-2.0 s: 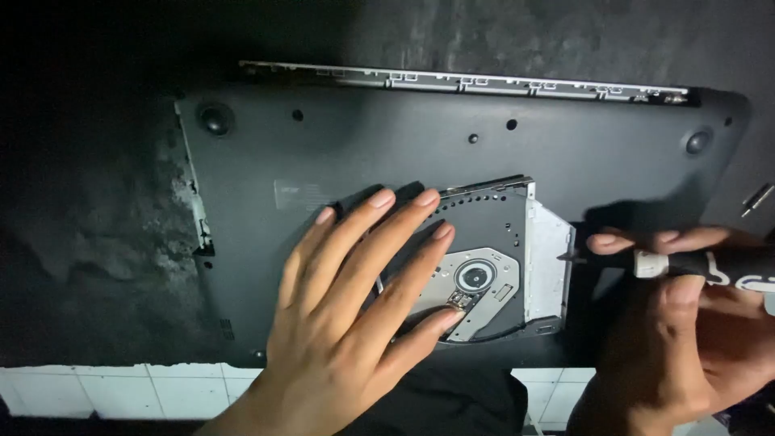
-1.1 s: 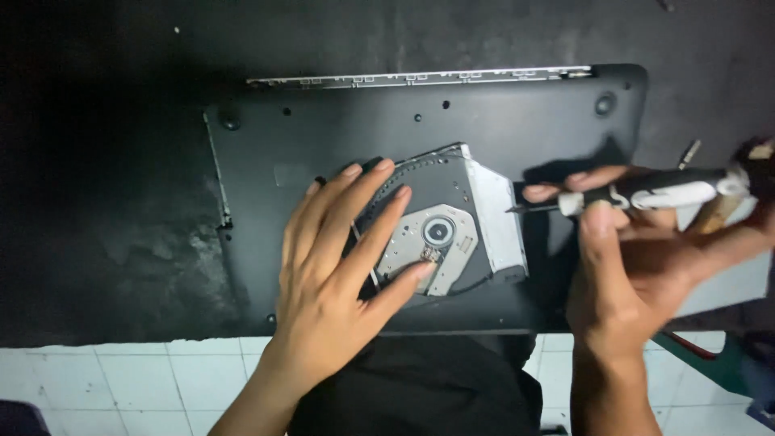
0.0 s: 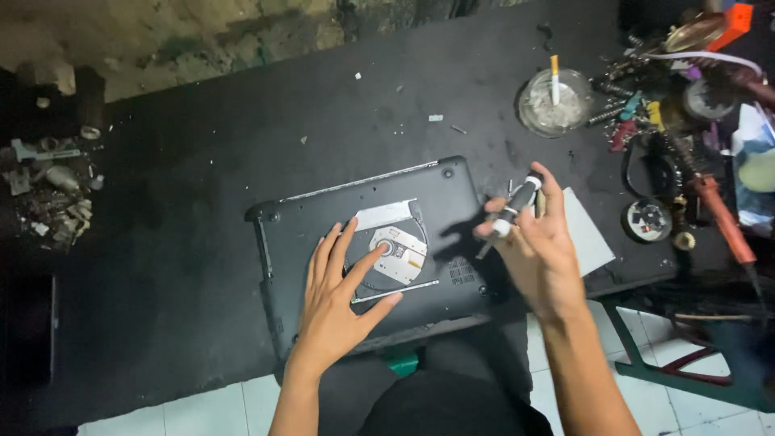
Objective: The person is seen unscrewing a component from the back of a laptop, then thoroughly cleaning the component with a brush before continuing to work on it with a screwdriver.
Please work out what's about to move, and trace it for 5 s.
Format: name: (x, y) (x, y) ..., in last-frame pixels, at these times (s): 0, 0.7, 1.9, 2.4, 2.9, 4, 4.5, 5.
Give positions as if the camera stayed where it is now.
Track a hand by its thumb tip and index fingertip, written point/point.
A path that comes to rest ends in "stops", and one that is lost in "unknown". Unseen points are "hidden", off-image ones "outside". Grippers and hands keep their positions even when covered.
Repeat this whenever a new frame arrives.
open laptop optical drive: (391, 249) (395, 243) (401, 242) (400, 241) (391, 232) (390, 175) (392, 189) (391, 188)
black and white screwdriver: (511, 212) (519, 225) (508, 242) stops
left hand: (396, 293)/(388, 245) (399, 291)/(392, 248) (400, 286)/(383, 231) (394, 285)/(385, 232) (376, 265)/(373, 235) (388, 195)/(376, 174) (397, 214)/(372, 176) (407, 221)/(370, 172)
right hand: (520, 214)/(532, 164) (509, 235)/(515, 187) (504, 241)/(506, 198) (561, 227)/(558, 209) (497, 260)/(490, 247) (423, 198)/(442, 169) (417, 195)/(438, 168) (414, 202)/(445, 158)

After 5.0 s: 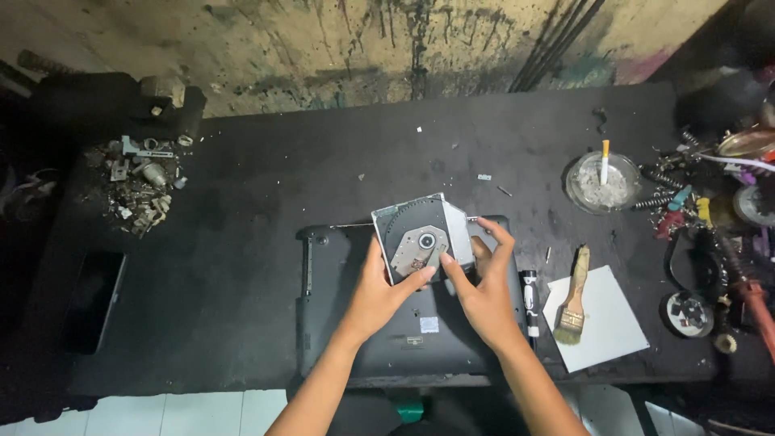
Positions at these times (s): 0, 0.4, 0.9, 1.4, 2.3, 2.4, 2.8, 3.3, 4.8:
left hand: (434, 273)/(405, 222) (419, 254)/(400, 219) (422, 264)/(404, 233) (426, 265)/(412, 230) (421, 273)/(403, 228) (425, 272)/(407, 227) (425, 268)/(402, 224) (378, 233)/(381, 232) (419, 264)/(412, 229)
right hand: (443, 256)/(477, 217) (438, 256)/(468, 216) (445, 254)/(465, 222) (449, 251)/(468, 219) (448, 251)/(474, 220) (449, 252)/(475, 219) (448, 253)/(473, 219) (469, 249)/(450, 246) (559, 288)/(587, 305)

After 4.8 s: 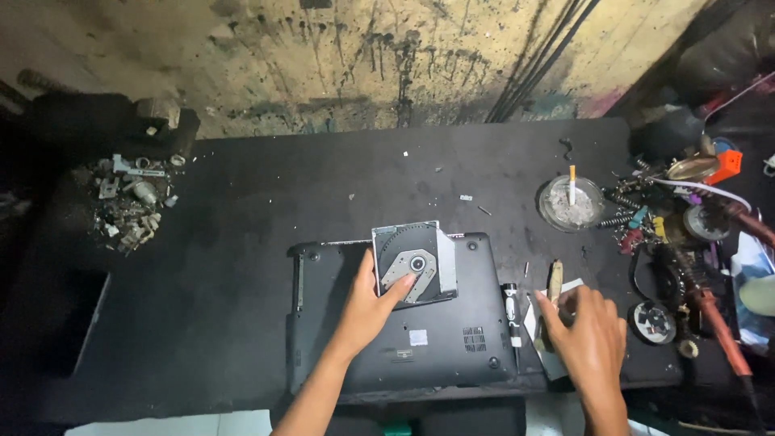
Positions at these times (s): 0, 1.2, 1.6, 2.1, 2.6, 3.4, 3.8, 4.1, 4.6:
open laptop optical drive: (414, 263) (418, 268) (420, 271) (419, 270) (420, 270) (385, 244) (383, 236) (401, 246) (423, 262)
wooden-handled paintbrush: (552, 303) (437, 284) (435, 308) (446, 281) (436, 302) (458, 276) (434, 298) (424, 303) (434, 289)
left hand: (411, 275)/(403, 243) (378, 260)/(386, 252) (370, 263)/(390, 252) (367, 266)/(386, 251) (371, 266)/(381, 253) (359, 236)/(348, 234) (350, 241)/(340, 231) (369, 250)/(359, 239) (384, 255)/(384, 252)
right hand: (538, 300)/(564, 316) (444, 294)/(440, 277) (437, 306)/(424, 300) (446, 289)/(445, 272) (435, 302)/(424, 292) (463, 279)/(454, 272) (437, 294)/(431, 291) (427, 301)/(421, 299) (430, 298)/(428, 285)

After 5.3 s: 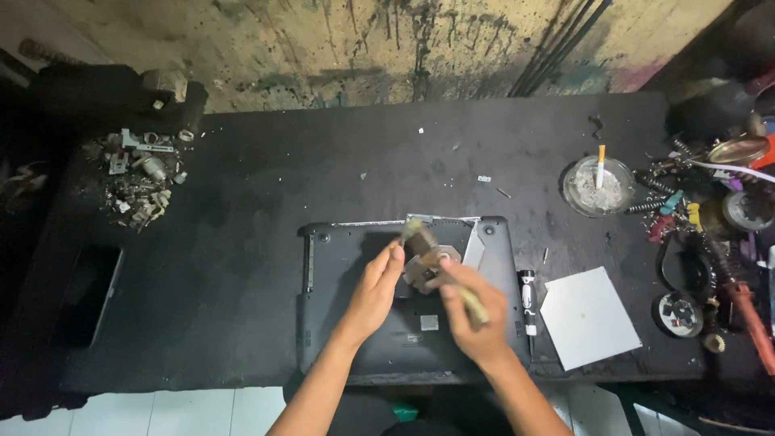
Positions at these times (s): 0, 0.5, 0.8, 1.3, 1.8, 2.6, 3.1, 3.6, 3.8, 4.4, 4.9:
open laptop optical drive: (441, 253) (411, 234) (415, 230) (418, 232) (416, 233) (400, 224) (434, 252) (433, 251) (422, 239) (409, 229) (410, 233)
wooden-handled paintbrush: (446, 274) (484, 264) (453, 281) (443, 275) (451, 274) (460, 283) (468, 262) (450, 270) (440, 287) (461, 285) (484, 262)
left hand: (401, 246)/(426, 233) (367, 239)/(365, 227) (374, 238)/(376, 217) (376, 236)/(371, 225) (375, 239)/(371, 228) (358, 226)/(357, 207) (394, 246)/(395, 237) (391, 248)/(398, 240) (370, 233)/(385, 225) (377, 230)/(368, 220) (374, 235)/(371, 224)
right hand: (447, 289)/(446, 263) (487, 272)/(487, 257) (457, 279)/(446, 274) (443, 275)/(434, 268) (455, 271)/(441, 266) (463, 273)/(448, 280) (474, 272)/(471, 253) (455, 276)/(448, 257) (439, 285)/(430, 276) (468, 279)/(453, 276) (485, 265)/(482, 251)

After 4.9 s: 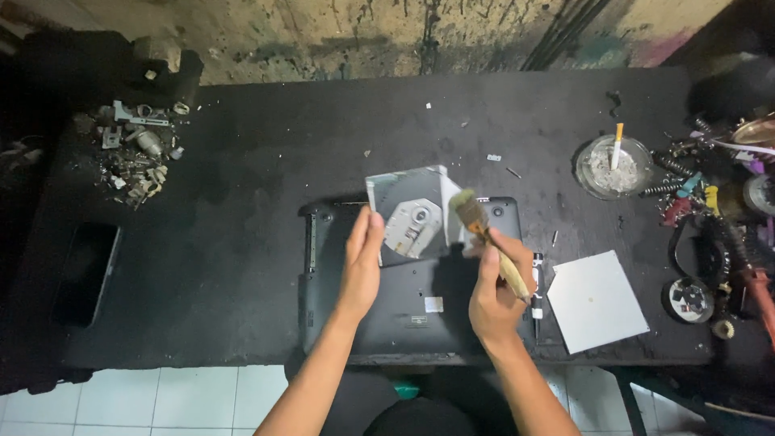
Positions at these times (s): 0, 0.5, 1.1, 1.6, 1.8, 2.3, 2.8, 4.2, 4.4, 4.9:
open laptop optical drive: (414, 214) (441, 236) (443, 237) (430, 227) (436, 229) (429, 220) (419, 215) (410, 209) (411, 209) (425, 226)
wooden-handled paintbrush: (490, 245) (456, 255) (464, 252) (491, 242) (453, 257) (446, 267) (481, 245) (453, 274) (444, 269) (492, 246)
left hand: (377, 216)/(373, 205) (401, 238)/(412, 228) (402, 242)/(411, 231) (396, 227)/(405, 207) (398, 231)/(403, 216) (384, 228)/(382, 213) (376, 226)/(376, 212) (370, 211)/(367, 191) (369, 212)/(362, 199) (384, 219)/(390, 204)
right hand: (492, 248)/(488, 234) (455, 258)/(451, 243) (460, 263)/(460, 246) (496, 251)/(499, 232) (451, 266)/(448, 247) (445, 267)/(435, 254) (485, 251)/(479, 234) (461, 268)/(444, 267) (449, 267)/(438, 259) (503, 254)/(500, 239)

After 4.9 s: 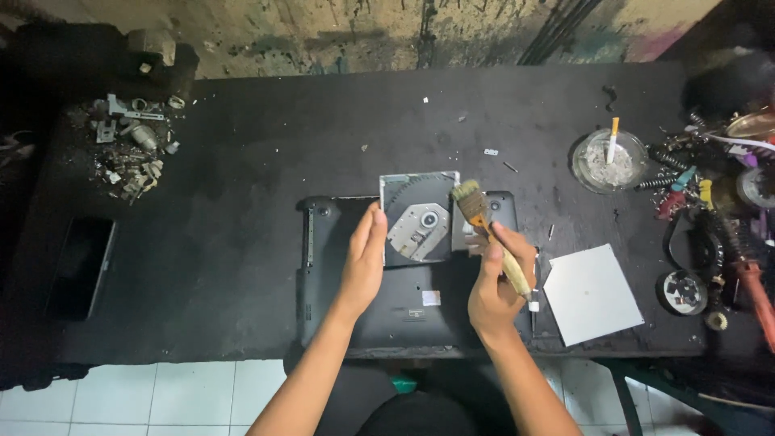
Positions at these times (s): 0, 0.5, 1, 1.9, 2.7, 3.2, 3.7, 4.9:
open laptop optical drive: (425, 218) (438, 227) (441, 228) (417, 199) (437, 206) (428, 208) (419, 202) (417, 202)
wooden-handled paintbrush: (492, 237) (458, 245) (477, 241) (448, 269) (447, 257) (502, 205) (485, 247) (493, 239)
left hand: (384, 210)/(391, 196) (395, 221)/(398, 211) (397, 225)/(401, 215) (379, 213)/(376, 193) (405, 231)/(396, 207) (390, 219)/(391, 193) (381, 213)/(382, 185) (373, 213)/(375, 185)
right hand: (503, 245)/(500, 230) (458, 252)/(455, 238) (481, 247)/(477, 234) (450, 265)/(437, 259) (448, 258)/(439, 241) (507, 206)/(497, 193) (486, 232)/(475, 244) (506, 238)/(489, 229)

